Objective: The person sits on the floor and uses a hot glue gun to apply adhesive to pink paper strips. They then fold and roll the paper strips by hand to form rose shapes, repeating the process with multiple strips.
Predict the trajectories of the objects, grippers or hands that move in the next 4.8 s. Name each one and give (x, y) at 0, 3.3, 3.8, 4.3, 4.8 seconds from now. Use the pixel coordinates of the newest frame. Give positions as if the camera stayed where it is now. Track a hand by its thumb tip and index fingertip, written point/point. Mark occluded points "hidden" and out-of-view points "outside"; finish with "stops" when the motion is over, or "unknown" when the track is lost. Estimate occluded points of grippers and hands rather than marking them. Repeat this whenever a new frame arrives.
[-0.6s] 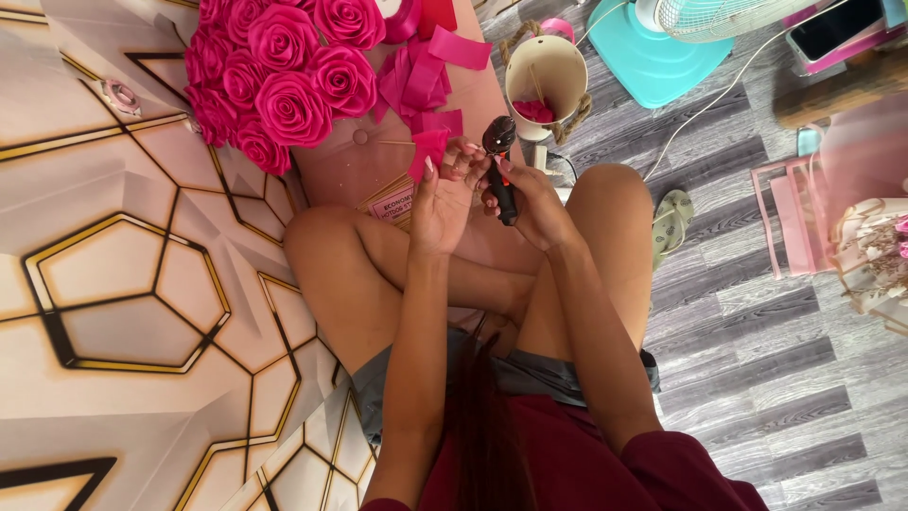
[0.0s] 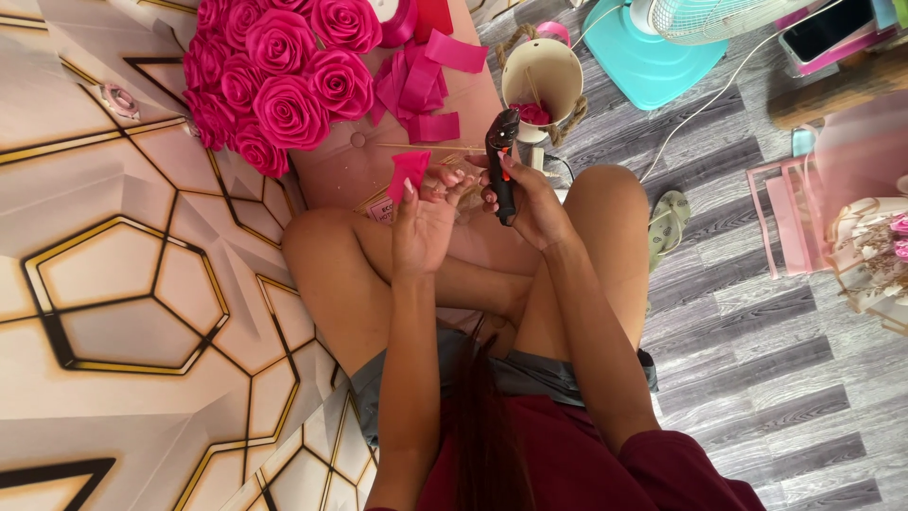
black hot glue gun: (501, 156) (507, 90) (484, 148) (497, 148) (403, 186)
pink ribbon strip: (407, 173) hidden hidden (491, 79) (424, 79)
right hand: (505, 151)/(479, 160) (482, 101)/(516, 88) (490, 177)/(504, 154) (506, 176)/(522, 156) (566, 142)/(578, 71)

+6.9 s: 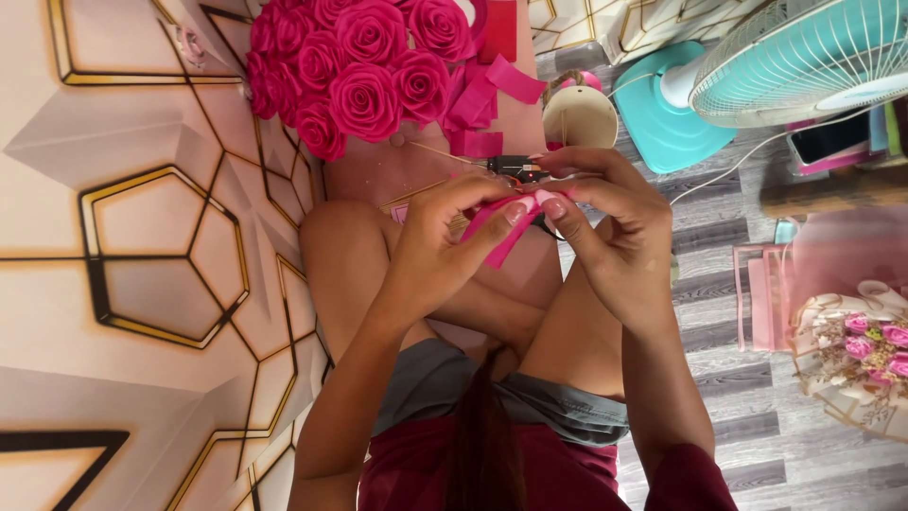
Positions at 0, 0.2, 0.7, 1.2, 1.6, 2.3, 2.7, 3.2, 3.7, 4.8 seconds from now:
pink ribbon strip: (508, 227) (504, 234) (503, 233) (505, 244) (509, 249) (504, 262) (472, 269) (311, 268) (327, 261) (383, 234)
left hand: (528, 211)/(529, 208) (522, 208)/(527, 214) (516, 204)/(522, 207) (522, 211)/(530, 216) (523, 214)/(535, 214) (512, 227)/(525, 233) (496, 254)/(496, 236) (316, 245)/(316, 251) (331, 238)/(331, 246) (386, 217)/(390, 214)
right hand: (543, 191)/(534, 190) (537, 203)/(526, 191) (532, 202)/(529, 186) (536, 216)/(537, 203) (542, 221)/(539, 207) (545, 238)/(534, 221) (531, 270)/(505, 242) (396, 276)/(405, 225) (402, 292)/(381, 269) (406, 270)/(396, 240)

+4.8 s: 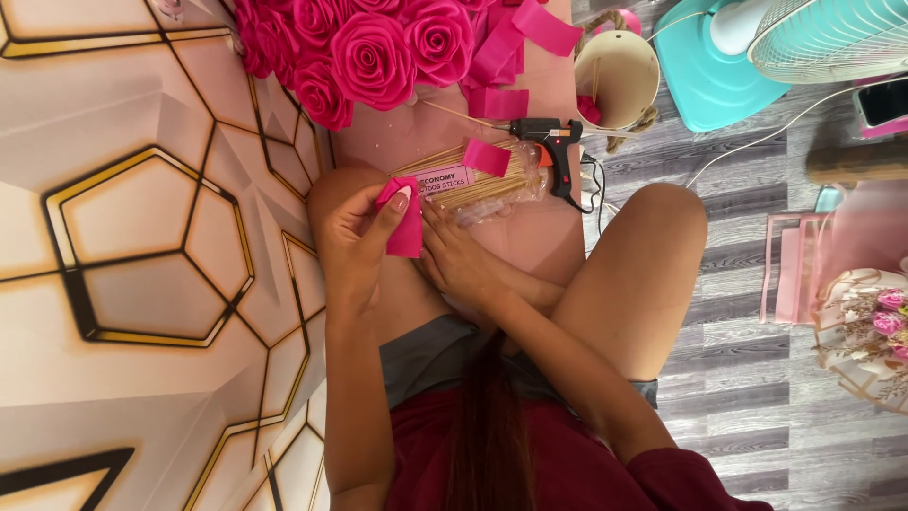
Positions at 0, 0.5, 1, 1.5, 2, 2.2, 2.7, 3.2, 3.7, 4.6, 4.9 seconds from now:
black hot glue gun: (549, 138) (549, 138) (549, 138) (549, 138) (549, 138) (549, 138) (540, 133) (556, 135) (556, 148) (549, 162) (545, 158)
pink ribbon strip: (403, 217) (432, 226) (454, 247) (493, 189) (508, 160) (479, 177) (424, 195) (430, 215) (449, 225) stops
left hand: (407, 198)/(411, 193) (451, 204)/(445, 202) (469, 240)/(468, 236) (467, 216)/(464, 208) (431, 212)/(426, 209) (489, 210)/(481, 189) (429, 195)/(429, 190) (420, 213)/(428, 205) (441, 217)/(444, 210) stops
right hand: (420, 248)/(410, 216) (434, 237)/(438, 224) (468, 229)/(465, 217) (520, 187)/(523, 180) (538, 163)/(541, 162) (509, 177)/(514, 171) (527, 163)/(565, 149) (548, 160)/(570, 149) (545, 178)/(571, 158) (541, 181)/(583, 154) (540, 178)/(579, 154)

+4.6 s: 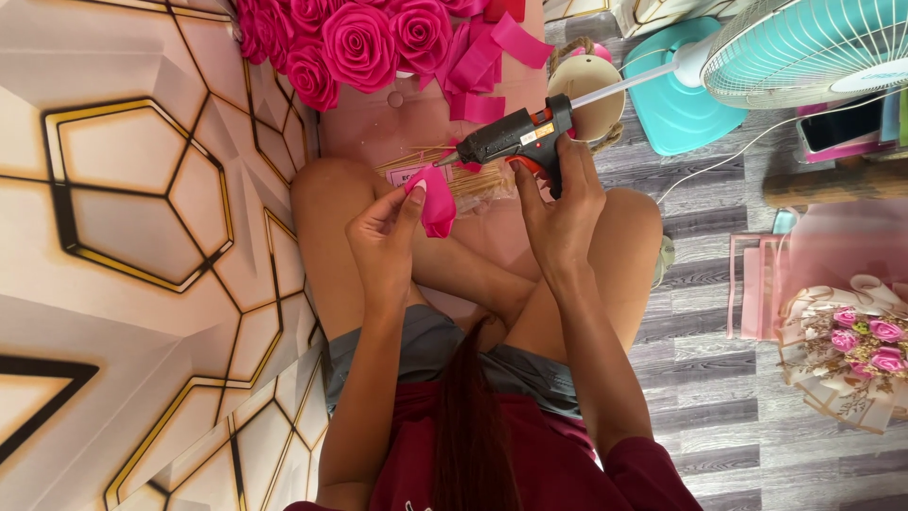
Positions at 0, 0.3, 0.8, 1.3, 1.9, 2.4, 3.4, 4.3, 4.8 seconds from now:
black hot glue gun: (519, 138) (515, 133) (520, 132) (524, 127) (524, 127) (531, 123) (527, 116) (517, 152) (516, 158)
pink ribbon strip: (433, 200) (434, 200) (432, 195) (433, 190) (434, 188) (437, 183) (424, 185) (388, 199) (431, 203)
left hand: (422, 192)/(423, 186) (421, 192)/(424, 185) (418, 187)/(420, 179) (419, 183)/(422, 174) (423, 179)/(425, 172) (428, 174)/(431, 167) (413, 179)/(414, 171) (372, 189)/(376, 181) (419, 199)/(425, 192)
right hand: (514, 158)/(551, 133) (512, 154)/(546, 131) (516, 148)/(554, 128) (520, 144)/(556, 125) (521, 146)/(555, 129) (529, 140)/(558, 126) (521, 138)/(556, 123) (513, 159)/(526, 149) (428, 209)/(436, 184)

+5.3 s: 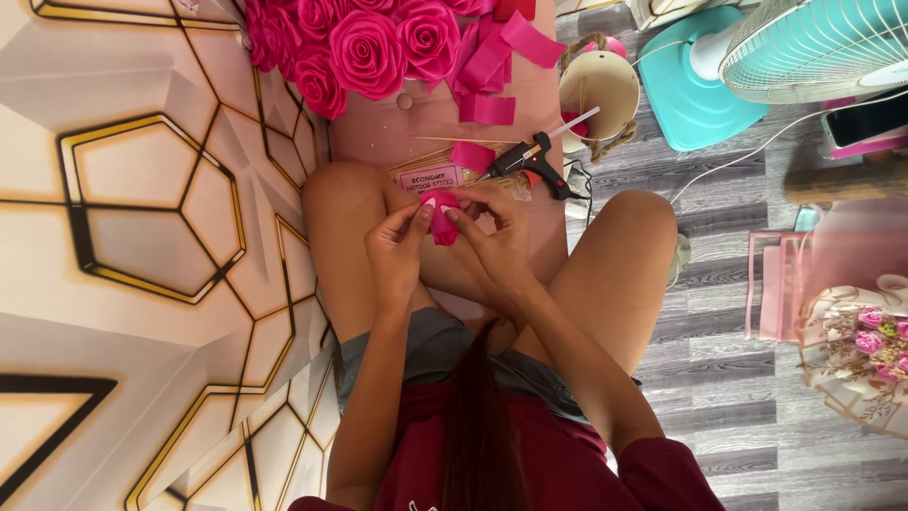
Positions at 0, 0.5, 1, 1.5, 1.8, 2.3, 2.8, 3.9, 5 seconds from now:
pink ribbon strip: (441, 216) (440, 222) (442, 219) (440, 223) (441, 224) (438, 226) (439, 221) (475, 212) (424, 204)
left hand: (430, 207)/(433, 201) (425, 210)/(433, 203) (418, 206)/(435, 202) (426, 204)/(437, 204) (427, 203)/(437, 204) (426, 206)/(435, 211) (425, 201)/(434, 208) (423, 223)/(427, 214) (418, 208)/(421, 204)
right hand: (442, 211)/(449, 192) (456, 215)/(444, 208) (460, 214)/(446, 212) (457, 216)/(441, 215) (456, 218)/(441, 224) (448, 223)/(446, 234) (461, 219)/(444, 215) (479, 192)/(481, 180) (523, 182)/(553, 165)

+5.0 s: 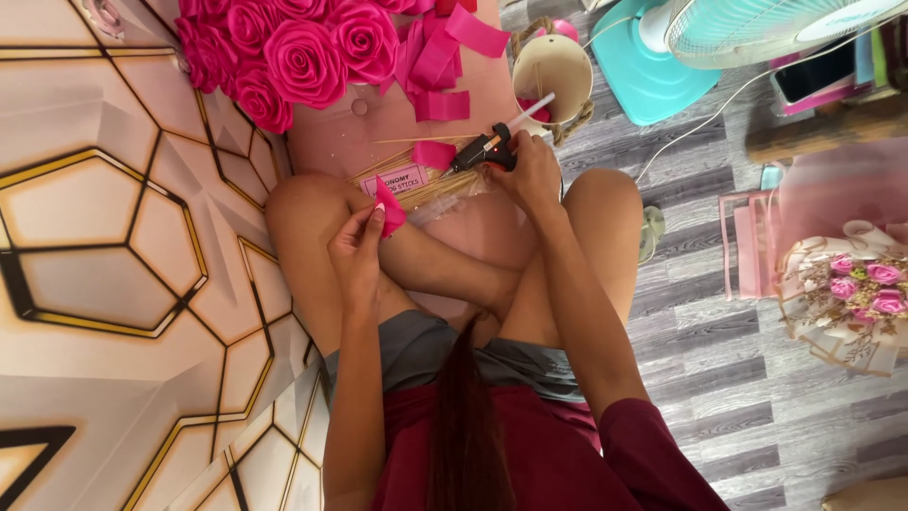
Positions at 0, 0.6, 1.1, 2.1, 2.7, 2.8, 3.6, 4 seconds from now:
black hot glue gun: (487, 149) (464, 144) (472, 137) (458, 140) (457, 140) (458, 140) (464, 162) (462, 167)
pink ribbon strip: (387, 207) (410, 184) (415, 179) (417, 182) (417, 184) (417, 183) (422, 192) (454, 224)
left hand: (382, 212)/(384, 207) (402, 193)/(402, 186) (408, 188)/(407, 177) (408, 188)/(409, 177) (408, 189)/(408, 178) (408, 190)/(408, 179) (414, 205)/(408, 190) (433, 235)/(441, 214)
right hand: (487, 172)/(514, 152) (458, 167)/(487, 138) (472, 161)/(496, 127) (465, 163)/(483, 127) (466, 162)/(484, 127) (467, 160)/(486, 126) (473, 164)/(482, 143) (458, 222)/(456, 199)

